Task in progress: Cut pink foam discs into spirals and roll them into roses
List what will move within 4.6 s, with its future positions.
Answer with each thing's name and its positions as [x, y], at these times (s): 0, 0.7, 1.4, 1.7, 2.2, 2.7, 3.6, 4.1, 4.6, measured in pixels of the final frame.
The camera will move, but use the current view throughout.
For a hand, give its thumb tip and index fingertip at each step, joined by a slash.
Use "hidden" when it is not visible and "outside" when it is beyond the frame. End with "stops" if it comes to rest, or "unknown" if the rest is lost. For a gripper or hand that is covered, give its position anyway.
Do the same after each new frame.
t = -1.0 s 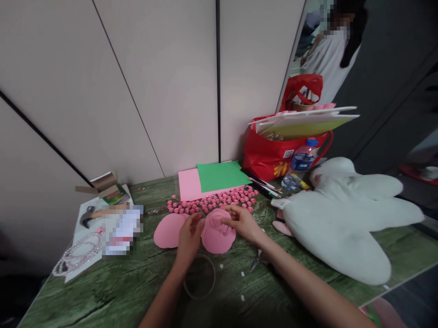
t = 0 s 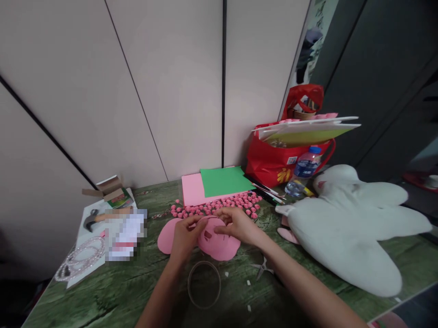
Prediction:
pink foam spiral: [211, 235] [206, 239] [203, 244] [205, 245] [204, 243] [205, 242] [205, 245] [206, 249] [206, 250]
left hand: [208, 220]/[210, 219] [204, 218]/[205, 218] [201, 218]/[200, 222] [203, 219]/[201, 224] stops
right hand: [213, 232]/[212, 223] [206, 217]/[208, 223] [205, 218]/[201, 220] [203, 224]/[202, 222] [205, 217]/[203, 220] [206, 219]/[203, 221] [206, 216]/[205, 211] [206, 218]/[207, 210] [207, 214]/[206, 209]

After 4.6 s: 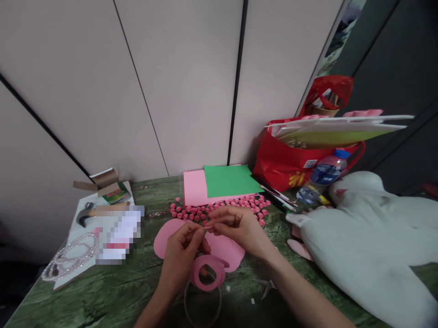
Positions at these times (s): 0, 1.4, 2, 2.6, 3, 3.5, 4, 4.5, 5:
pink foam spiral: [208, 271] [209, 274] [208, 273] [211, 277] [213, 279] [215, 289] [215, 303] [211, 262] [211, 255]
left hand: [207, 229]/[206, 236] [208, 231]/[209, 237] [208, 231]/[208, 235] [212, 237]/[214, 241] [216, 241]/[217, 247] [222, 248]/[227, 259] [223, 250]/[222, 264] [208, 235]/[211, 246] [207, 239]/[213, 228]
right hand: [212, 226]/[210, 218] [211, 242]/[210, 220] [212, 226]/[210, 215] [210, 243]/[214, 223] [212, 252]/[216, 231] [214, 271]/[212, 241] [209, 281]/[211, 242] [205, 237]/[206, 233] [209, 234]/[200, 230]

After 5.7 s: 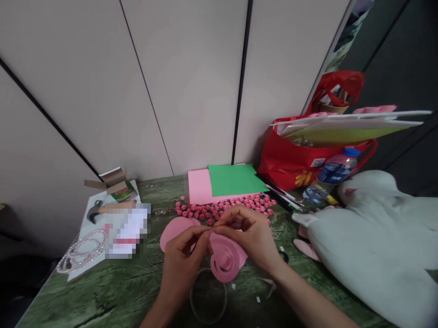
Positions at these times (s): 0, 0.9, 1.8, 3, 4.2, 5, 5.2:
pink foam spiral: [224, 258] [220, 266] [225, 281] [221, 275] [219, 276] [218, 264] [223, 261]
left hand: [211, 235]/[215, 237] [212, 239]/[222, 230] [224, 255]/[235, 242] [214, 239]/[225, 238] [221, 250]/[216, 254] [214, 241]/[223, 236] [216, 246]/[222, 230]
right hand: [216, 230]/[222, 224] [219, 234]/[218, 231] [220, 249]/[225, 240] [215, 244]/[209, 241] [219, 254]/[212, 253] [217, 236]/[211, 233] [219, 235]/[208, 230]

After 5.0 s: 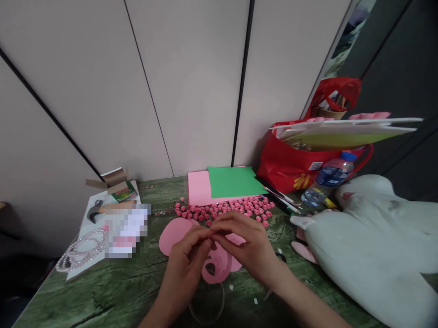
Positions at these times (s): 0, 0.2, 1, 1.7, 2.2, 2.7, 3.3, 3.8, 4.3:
pink foam spiral: [216, 263] [222, 260] [222, 263] [221, 264] [224, 252] [221, 247] [223, 250] [222, 251] [217, 247]
left hand: [213, 240]/[221, 236] [214, 246]/[221, 230] [210, 238]/[219, 244] [209, 234]/[214, 242] [211, 233]/[216, 248] [209, 233]/[213, 244] [210, 234]/[215, 245] [210, 235]/[215, 244] [211, 231]/[214, 241]
right hand: [216, 236]/[210, 232] [217, 235]/[207, 230] [219, 230]/[222, 223] [225, 224]/[219, 217] [222, 229]/[223, 223] [225, 226]/[220, 219] [223, 230]/[224, 224] [224, 227]/[222, 221] [218, 225]/[214, 219]

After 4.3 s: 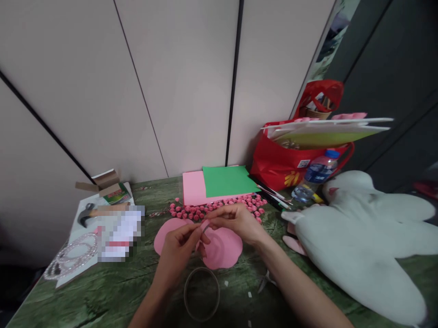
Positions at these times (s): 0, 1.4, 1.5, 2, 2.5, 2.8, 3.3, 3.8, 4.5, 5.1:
right hand: [212, 223]/[208, 218] [215, 222]/[211, 217] [216, 222]/[211, 217] [214, 224]/[213, 219] [218, 220]/[211, 216] [217, 222]/[216, 217] [220, 219]/[214, 213] [219, 221]/[218, 217] [218, 223]/[216, 217] [218, 220]/[212, 216]

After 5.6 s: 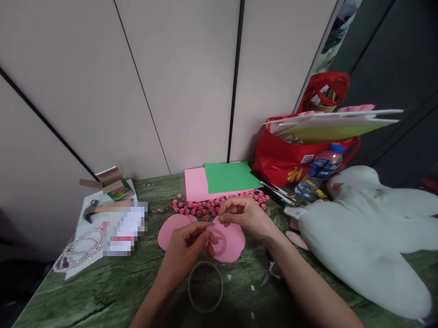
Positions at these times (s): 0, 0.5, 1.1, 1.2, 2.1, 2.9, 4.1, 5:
pink foam spiral: [216, 239] [217, 238] [216, 238] [216, 239] [219, 238] [217, 232] [215, 229] [216, 235]
right hand: [219, 219]/[219, 215] [222, 215]/[216, 211] [219, 221]/[216, 219] [219, 221]/[216, 219] [218, 225]/[217, 219] [220, 221]/[217, 217] [220, 220]/[216, 216] [214, 228]/[214, 223]

